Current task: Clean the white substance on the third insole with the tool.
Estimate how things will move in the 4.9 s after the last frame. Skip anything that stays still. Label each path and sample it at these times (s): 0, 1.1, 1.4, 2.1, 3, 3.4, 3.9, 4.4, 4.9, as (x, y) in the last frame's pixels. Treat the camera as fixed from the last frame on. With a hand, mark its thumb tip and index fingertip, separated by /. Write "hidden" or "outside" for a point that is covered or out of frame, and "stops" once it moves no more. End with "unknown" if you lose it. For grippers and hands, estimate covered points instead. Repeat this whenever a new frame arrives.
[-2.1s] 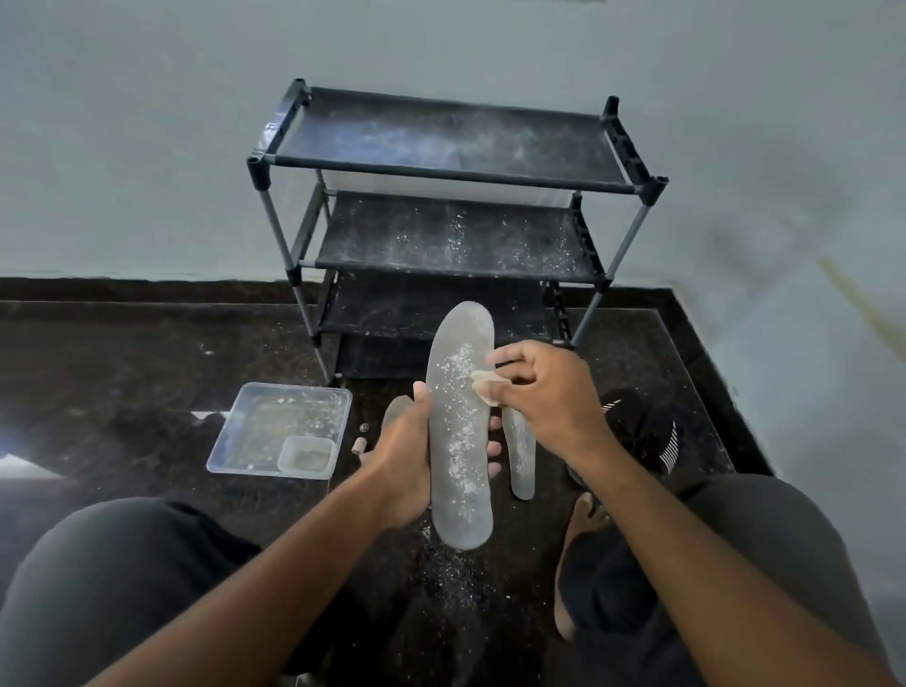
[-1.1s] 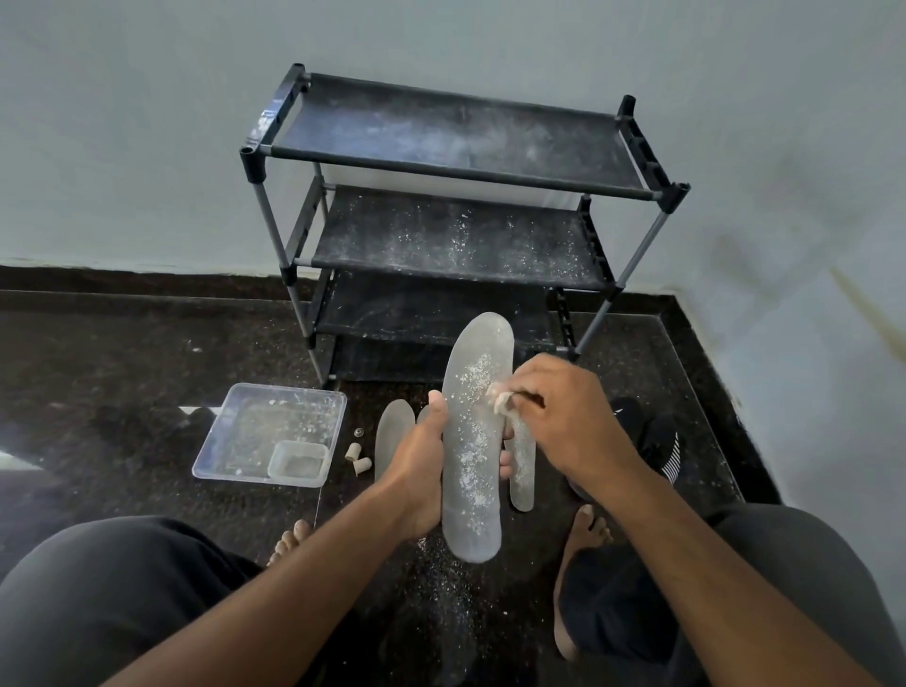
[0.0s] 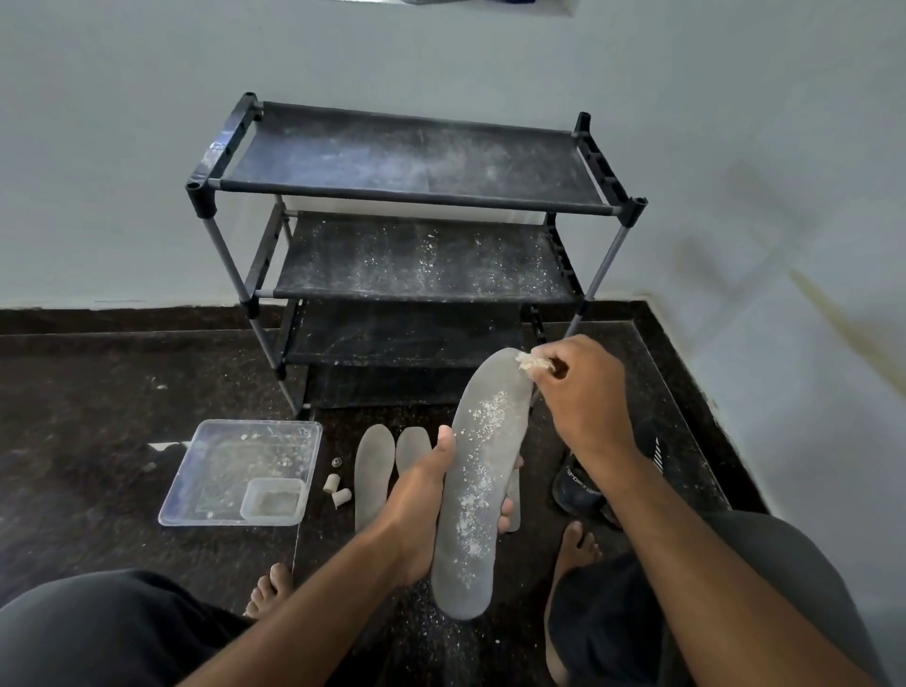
grey insole: (477, 479) (473, 472) (472, 470) (464, 467) (456, 455) (442, 440) (454, 446) (448, 443) (457, 456)
small crumpled white cloth: (532, 364) (507, 376) (517, 359) (460, 400) (458, 388) (446, 400) (489, 371) (464, 401) (479, 389)
left hand: (447, 423)/(518, 472) (443, 418)/(507, 463) (442, 417)/(505, 464) (440, 414)/(503, 458) (425, 402)/(485, 440) (409, 396)/(473, 428) (419, 402)/(494, 440) (414, 400)/(475, 433) (429, 407)/(486, 446)
right hand: (532, 361)/(531, 348) (510, 375)/(509, 363) (521, 362)/(516, 344) (475, 401)/(462, 405) (476, 388)/(456, 384) (462, 397)/(442, 398) (492, 368)/(487, 360) (464, 402)/(459, 404) (479, 387)/(473, 383)

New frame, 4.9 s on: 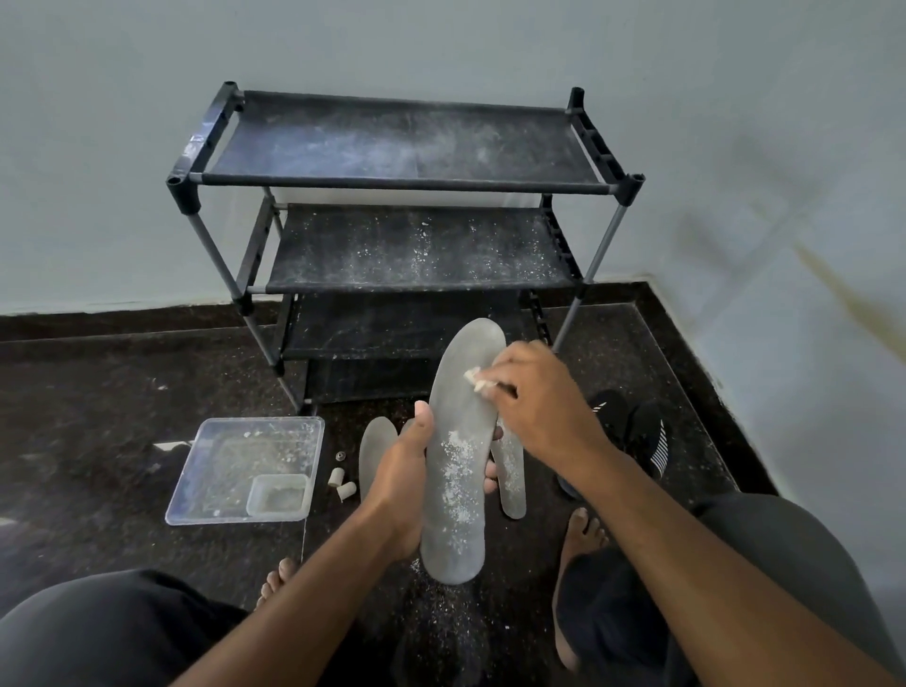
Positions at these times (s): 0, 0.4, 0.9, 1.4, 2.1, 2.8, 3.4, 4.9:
grey insole: (459, 448) (462, 455) (461, 455) (450, 445) (433, 425) (443, 416) (441, 408) (450, 410)
small crumpled white cloth: (478, 380) (472, 378) (455, 387) (437, 405) (426, 431) (452, 444) (450, 433) (439, 443)
left hand: (428, 400)/(488, 437) (435, 401)/(499, 446) (433, 402)/(493, 449) (426, 397)/(478, 427) (395, 389)/(447, 410) (403, 388)/(452, 408) (399, 382)/(444, 403) (412, 385)/(470, 404)
right hand: (478, 377)/(473, 373) (472, 378)/(468, 371) (459, 388)/(452, 380) (445, 404)/(437, 406) (430, 435)/(427, 431) (452, 445)/(445, 434) (452, 439)/(447, 432) (445, 446)/(432, 440)

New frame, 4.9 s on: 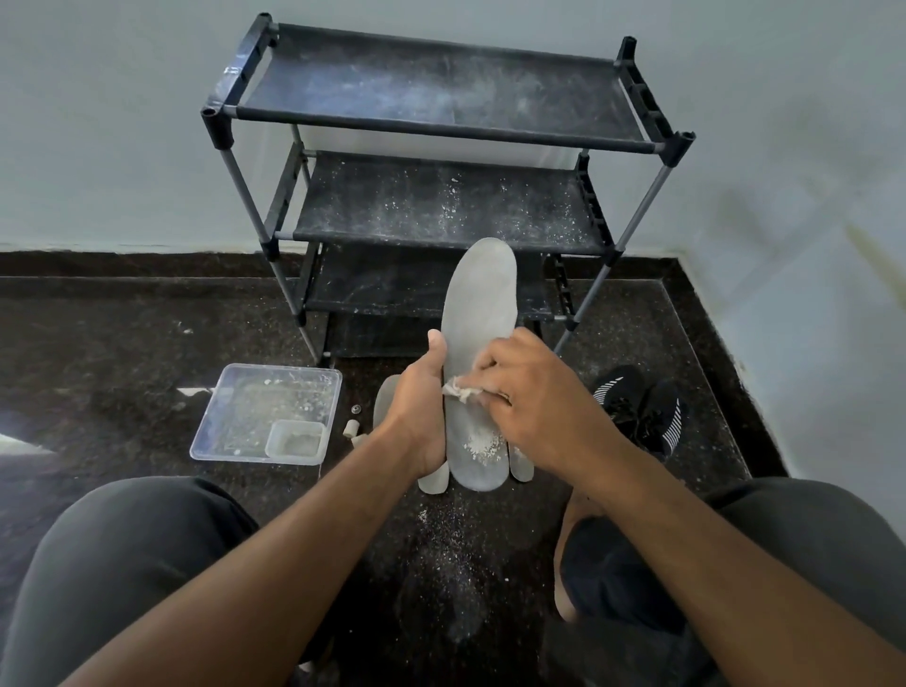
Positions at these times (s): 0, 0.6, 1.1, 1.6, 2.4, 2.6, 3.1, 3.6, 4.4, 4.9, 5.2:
grey insole: (471, 361) (450, 348) (475, 358) (474, 351) (468, 357) (476, 359) (475, 358) (456, 352) (468, 361) (475, 364) (482, 362)
small crumpled white cloth: (460, 391) (473, 426) (485, 423) (487, 455) (496, 479) (484, 409) (458, 421) (477, 491) (462, 397) (461, 407) (466, 384)
left hand: (435, 334)/(491, 358) (405, 326)/(473, 343) (434, 335)/(504, 359) (435, 329)/(511, 351) (428, 330)/(510, 353) (439, 333)/(515, 357) (436, 330)/(513, 355) (416, 324)/(495, 347) (432, 332)/(503, 357) (442, 332)/(501, 355) (453, 330)/(510, 357)
right hand: (466, 394)/(453, 387) (471, 428)/(466, 424) (488, 430)/(476, 415) (487, 466)/(476, 455) (495, 486)/(483, 477) (478, 419)/(473, 405) (452, 428)/(458, 434) (465, 487)/(474, 490) (471, 391)/(471, 400) (465, 403)/(462, 406) (477, 383)/(469, 389)

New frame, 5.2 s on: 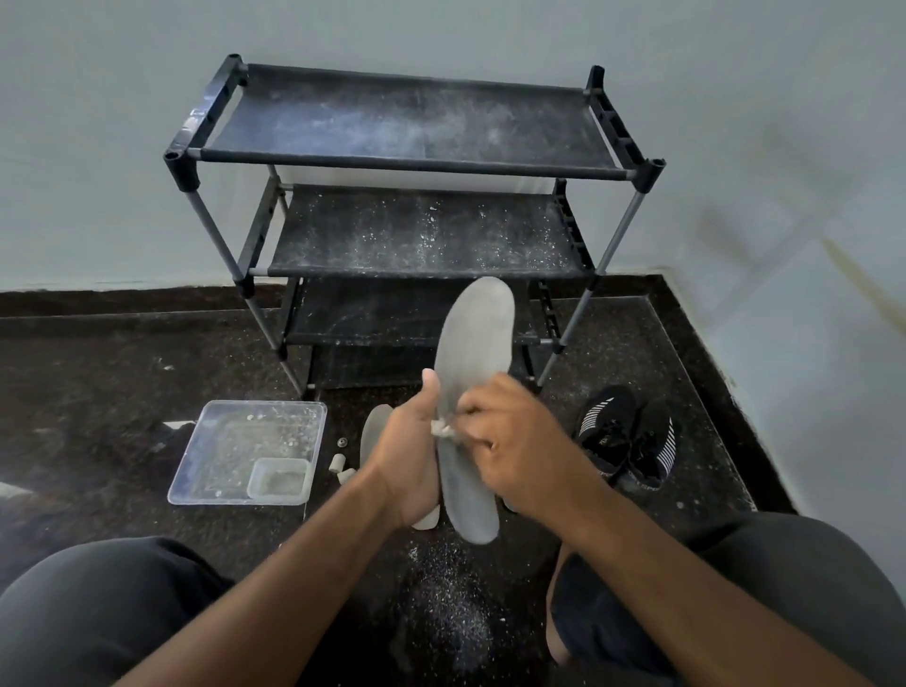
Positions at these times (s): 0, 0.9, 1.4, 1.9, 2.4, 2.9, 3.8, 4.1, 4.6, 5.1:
grey insole: (462, 401) (435, 383) (426, 386) (441, 386) (437, 390) (440, 394) (464, 417) (468, 416) stops
small crumpled white cloth: (443, 428) (440, 458) (458, 503) (446, 447) (437, 471) (439, 437) (452, 398) (465, 383) (480, 369) (488, 364)
left hand: (429, 370)/(491, 395) (392, 358)/(468, 377) (384, 360)/(464, 377) (402, 363)/(485, 383) (393, 362)/(473, 380) (396, 367)/(458, 387) (432, 375)/(492, 393) (438, 377)/(495, 394) (439, 375)/(499, 394) (442, 380)/(501, 403)
right hand: (454, 426)/(447, 433) (436, 467)/(460, 485) (452, 489)/(467, 500) (445, 444)/(464, 459) (440, 464)/(455, 479) (446, 452)/(429, 424) (461, 402)/(456, 403) (473, 385)/(469, 388) (488, 371)/(487, 360) (495, 367)/(497, 385)

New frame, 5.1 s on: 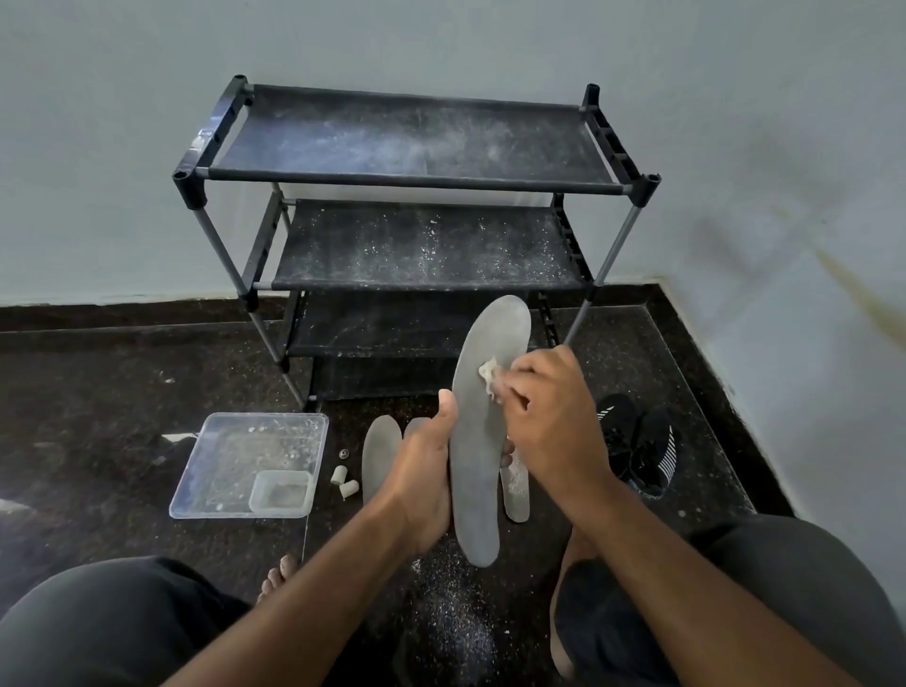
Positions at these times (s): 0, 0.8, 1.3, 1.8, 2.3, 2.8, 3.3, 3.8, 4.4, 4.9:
grey insole: (478, 428) (474, 421) (466, 420) (450, 402) (451, 394) (424, 372) (420, 374) (415, 375) (406, 373) (449, 394)
small crumpled white cloth: (490, 375) (494, 369) (467, 387) (432, 423) (427, 421) (399, 461) (413, 445) (423, 434) (425, 463) (452, 418)
left hand: (445, 392)/(504, 414) (439, 387)/(496, 410) (435, 386)/(491, 405) (414, 372)/(478, 388) (417, 370)/(476, 388) (383, 344)/(461, 363) (379, 351)/(464, 365) (371, 358)/(447, 363) (357, 358)/(427, 354) (404, 384)/(470, 399)
right hand: (497, 378)/(499, 396) (502, 372)/(499, 376) (481, 389)/(480, 397) (448, 427)/(447, 430) (442, 423)/(439, 422) (411, 460)/(406, 455) (421, 447)/(421, 443) (431, 441)/(433, 444) (426, 464)/(439, 487) (461, 416)/(468, 436)

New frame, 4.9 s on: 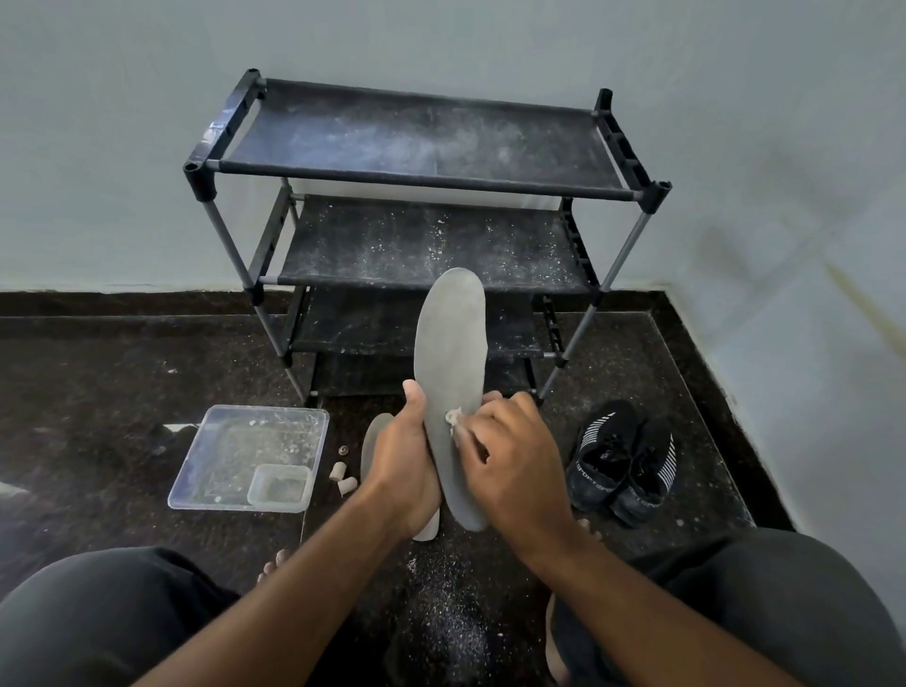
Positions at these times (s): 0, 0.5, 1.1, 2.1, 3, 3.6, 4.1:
grey insole: (452, 395) (476, 421) (466, 439) (459, 460) (460, 475) (470, 490) (472, 495)
small crumpled white cloth: (454, 419) (492, 379) (471, 393) (452, 408) (447, 414) (488, 376) (507, 369)
left hand: (407, 383)/(473, 401) (436, 391)/(494, 406) (444, 406)/(490, 413) (438, 382)/(491, 403) (441, 389)/(488, 403) (452, 385)/(517, 414) (459, 390)/(521, 423)
right hand: (463, 418)/(470, 438) (499, 382)/(500, 386) (482, 394)/(485, 408) (458, 412)/(460, 413) (456, 418)/(459, 423) (497, 381)/(501, 392) (515, 375)/(514, 384)

